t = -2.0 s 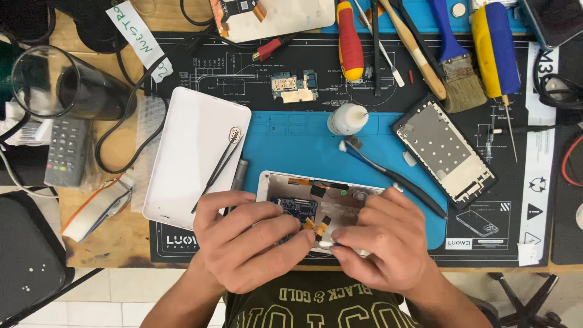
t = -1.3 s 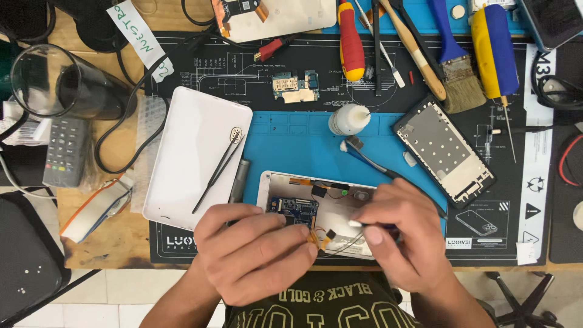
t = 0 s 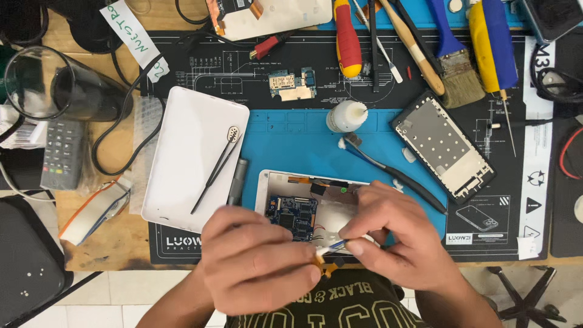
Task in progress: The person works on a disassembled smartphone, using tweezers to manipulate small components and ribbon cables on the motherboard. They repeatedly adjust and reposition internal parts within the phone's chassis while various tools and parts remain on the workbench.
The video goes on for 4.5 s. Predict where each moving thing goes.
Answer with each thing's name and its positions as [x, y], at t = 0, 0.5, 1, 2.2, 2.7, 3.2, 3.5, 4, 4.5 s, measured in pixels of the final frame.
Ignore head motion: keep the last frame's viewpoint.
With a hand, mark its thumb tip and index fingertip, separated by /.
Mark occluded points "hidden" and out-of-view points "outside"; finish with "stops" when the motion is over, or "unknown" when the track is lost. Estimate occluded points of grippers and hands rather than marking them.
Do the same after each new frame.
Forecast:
blue cotton swab: [341, 244] [342, 238] [336, 232] [341, 209] stops
gray toothbrush: [397, 175] [397, 175] [397, 175] [392, 173] [361, 227] [363, 235] [361, 234] [365, 231] [354, 230]
small camera module with orange ribbon cable: [324, 264] [307, 232] [315, 227] [311, 246] [310, 251] [309, 256] [306, 255] [297, 245] [310, 250]
left hand: [311, 266]/[314, 272] [300, 232]/[290, 227] [306, 230]/[298, 224] [298, 251]/[302, 252] [297, 255]/[299, 257] [299, 260]/[299, 268] [298, 258]/[297, 269] [290, 253]/[294, 259] [302, 250]/[300, 264]
right hand: [353, 242]/[346, 238] [351, 236]/[353, 228] [346, 231]/[349, 226] [389, 175]/[393, 168] [375, 227]/[364, 218] [375, 235]/[366, 226] [374, 234]/[363, 223] [379, 228]/[370, 221] [369, 229]/[360, 220]

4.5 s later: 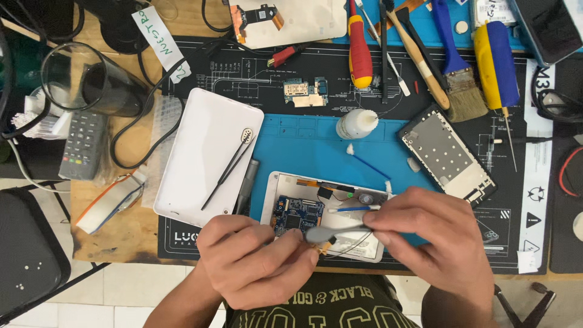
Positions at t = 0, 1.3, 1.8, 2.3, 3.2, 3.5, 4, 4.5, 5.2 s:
gray toothbrush: [364, 228] [378, 250] [395, 243] [386, 250] [364, 232] [351, 228] [361, 214] [379, 176] [375, 179]
small camera module with orange ribbon cable: [322, 245] [324, 232] [334, 249] [334, 257] [300, 225] [294, 218] [291, 222] [262, 206] [277, 228]
left hand: [314, 246]/[311, 258] [318, 230]/[307, 230] [315, 238]/[324, 222] [328, 262]/[329, 248] [298, 234]/[291, 224] [294, 238]/[289, 231] [288, 232]/[282, 224] [259, 213]/[252, 207] [274, 238]/[270, 229]
right hand: [377, 229]/[369, 221] [330, 238]/[341, 224] [344, 247]/[352, 232] [343, 236]/[343, 235] [372, 239]/[361, 220] [361, 236]/[362, 221] [365, 223]/[372, 208] [381, 180]/[383, 168] [282, 237]/[289, 211]

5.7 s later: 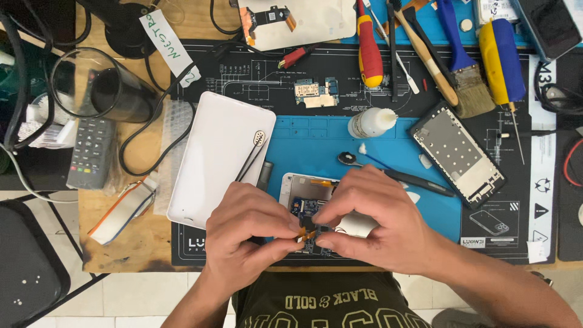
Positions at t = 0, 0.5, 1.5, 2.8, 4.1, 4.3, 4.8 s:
left hand: [303, 241]/[295, 231] [303, 242]/[296, 234] [298, 242]/[304, 235] [283, 216]/[292, 220] [308, 238]/[300, 226] [307, 237]/[298, 230] [302, 226]/[297, 223]
right hand: [319, 242]/[321, 223] [317, 238]/[322, 230] [328, 230]/[316, 220] [297, 241]/[309, 224] [311, 242]/[316, 225] [310, 243]/[314, 225] [315, 242]/[318, 226]

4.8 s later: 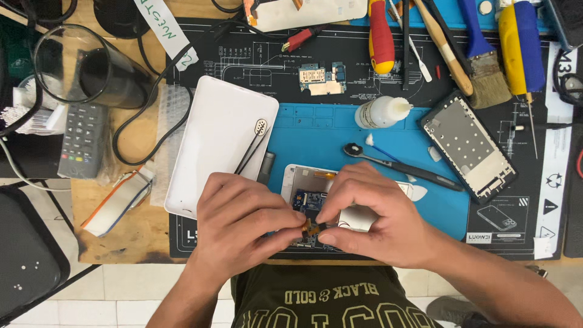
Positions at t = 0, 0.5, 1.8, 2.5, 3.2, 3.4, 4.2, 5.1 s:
small camera module with orange ribbon cable: [312, 228] [301, 230] [308, 235] [299, 226] [298, 206] [298, 206] [299, 207] [323, 204]
left hand: [306, 222]/[301, 218] [302, 227]/[292, 226] [294, 216]/[299, 224] [295, 214]/[285, 216] [293, 198]/[281, 206] [292, 192]/[279, 202] [294, 206]/[287, 210] [307, 205]/[297, 196]
right hand: [320, 238]/[323, 222] [318, 245]/[320, 211] [315, 249]/[317, 230] [301, 236]/[310, 219] [315, 197]/[324, 194] [312, 200]/[323, 196] [310, 209]/[319, 191] [325, 222]/[336, 203]

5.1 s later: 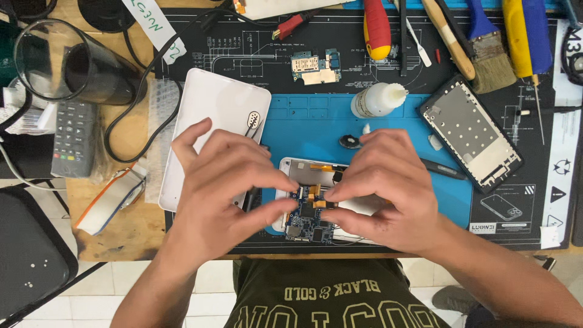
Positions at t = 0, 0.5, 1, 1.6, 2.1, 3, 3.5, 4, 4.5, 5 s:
small camera module with orange ribbon cable: [317, 198] [318, 203] [316, 198] [308, 196] [311, 192] [310, 192] [301, 197] [299, 203] [301, 193] [304, 191]
left hand: [300, 199]/[290, 190] [316, 201]/[303, 199] [314, 204]/[298, 206] [301, 206]/[289, 206] [300, 190]/[295, 192] [302, 196]/[294, 200] [295, 199]/[283, 208] [294, 199]/[282, 208] [281, 187]/[274, 183] [282, 191]/[287, 180]
right hand: [320, 216]/[331, 197] [324, 207]/[334, 197] [323, 204]/[332, 192] [312, 203]/[325, 191] [315, 196]/[326, 188] [315, 197]/[326, 191] [308, 214]/[321, 192] [299, 216]/[310, 204] [305, 203]/[318, 197] [313, 202]/[323, 193]

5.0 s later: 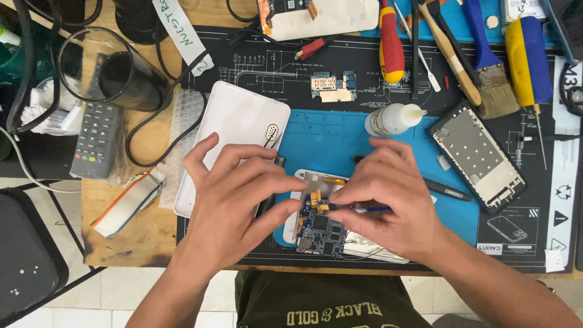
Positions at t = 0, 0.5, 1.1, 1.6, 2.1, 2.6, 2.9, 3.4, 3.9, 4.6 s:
small camera module with orange ribbon cable: [320, 202] [319, 208] [324, 215] [319, 208] [321, 209] [336, 205] [341, 201] [326, 220] [323, 222] [315, 204]
left hand: [301, 199]/[305, 190] [314, 206]/[303, 203] [325, 207]/[310, 212] [313, 211]/[301, 216] [315, 210]/[302, 215] [324, 216]/[304, 204] [324, 223]/[308, 207] [321, 219]/[309, 202] [315, 216]/[310, 214] [308, 200]/[297, 205]
right hand: [329, 213]/[338, 204] [326, 221]/[333, 209] [322, 226]/[329, 209] [330, 214]/[331, 205] [327, 217]/[334, 210] [348, 203]/[356, 208] [347, 199]/[359, 208] [335, 215]/[344, 216] [330, 217]/[340, 220] [324, 221]/[328, 197]

